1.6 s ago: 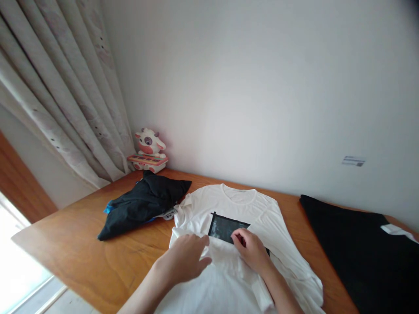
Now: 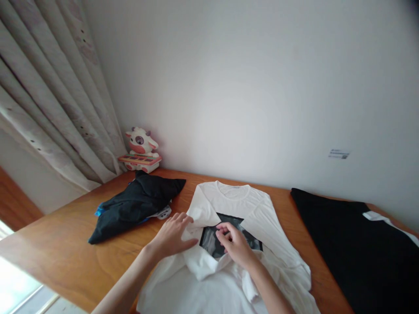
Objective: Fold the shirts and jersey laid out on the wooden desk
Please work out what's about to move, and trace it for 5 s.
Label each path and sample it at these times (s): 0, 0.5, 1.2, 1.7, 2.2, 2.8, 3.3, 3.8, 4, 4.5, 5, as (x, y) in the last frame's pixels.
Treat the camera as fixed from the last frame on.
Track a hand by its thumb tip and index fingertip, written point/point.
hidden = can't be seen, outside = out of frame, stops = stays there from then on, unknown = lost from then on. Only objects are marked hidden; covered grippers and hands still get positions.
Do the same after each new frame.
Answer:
left hand: (195, 238)/(194, 226) (186, 252)/(183, 256) (184, 233)/(187, 225) (176, 209)/(178, 214) (178, 233)/(184, 220) (180, 229)/(184, 227) (189, 226)/(190, 220) (203, 195)/(204, 192) (202, 195)/(204, 189) (183, 235)/(200, 224) (188, 227)/(191, 226)
right hand: (217, 230)/(216, 229) (213, 217)/(216, 219) (216, 209)/(213, 209) (212, 214)/(209, 204) (213, 211)/(211, 205) (216, 208)/(213, 207) (217, 213)/(219, 213) (218, 214)/(218, 209) stops

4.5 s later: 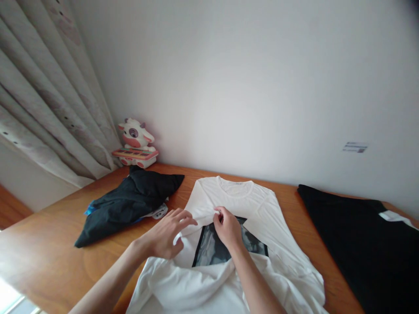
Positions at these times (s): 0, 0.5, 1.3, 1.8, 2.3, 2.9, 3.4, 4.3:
left hand: (178, 239)/(198, 226) (184, 230)/(188, 229) (177, 241)/(185, 236) (166, 234)/(177, 228) (180, 236)/(186, 236) (180, 236)/(191, 226) (208, 208)/(206, 198) (207, 191)/(206, 184)
right hand: (218, 214)/(214, 210) (218, 212)/(215, 210) (225, 211)/(223, 209) (224, 216)/(222, 212) (197, 237)/(196, 228) (208, 224)/(209, 212) (207, 225)/(212, 210) (207, 225)/(212, 208)

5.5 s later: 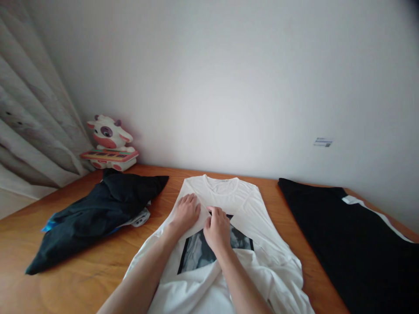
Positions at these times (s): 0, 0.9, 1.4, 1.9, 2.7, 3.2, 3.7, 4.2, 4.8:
white T-shirt with dark print: (214, 246) (221, 248) (218, 247) (217, 250) (219, 251) (220, 250) (219, 249) (219, 250) (218, 258)
left hand: (198, 205)/(197, 198) (212, 216)/(207, 204) (207, 215)/(206, 204) (208, 216)/(208, 204) (208, 216)/(209, 206) (209, 216)/(208, 206) (210, 216)/(209, 207) (210, 217)/(209, 207) (189, 296)/(200, 268)
right hand: (212, 219)/(207, 210) (238, 226)/(235, 215) (238, 228)/(232, 220) (236, 229)/(228, 224) (238, 232)/(231, 226) (238, 232)/(231, 229) (238, 233)/(232, 229) (239, 234)/(232, 231) (244, 246)/(238, 238)

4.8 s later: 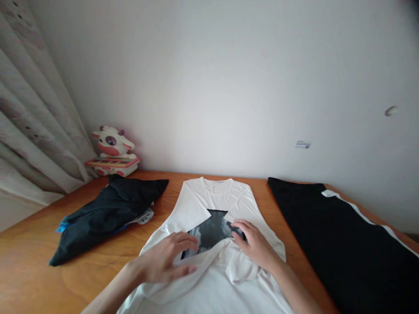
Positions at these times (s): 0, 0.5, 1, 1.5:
left hand: (191, 271)/(199, 251) (158, 263)/(159, 266) (155, 260)/(158, 243) (141, 281)/(147, 253)
right hand: (236, 234)/(231, 228) (266, 263)/(265, 265) (284, 261)/(277, 246) (290, 299)/(280, 272)

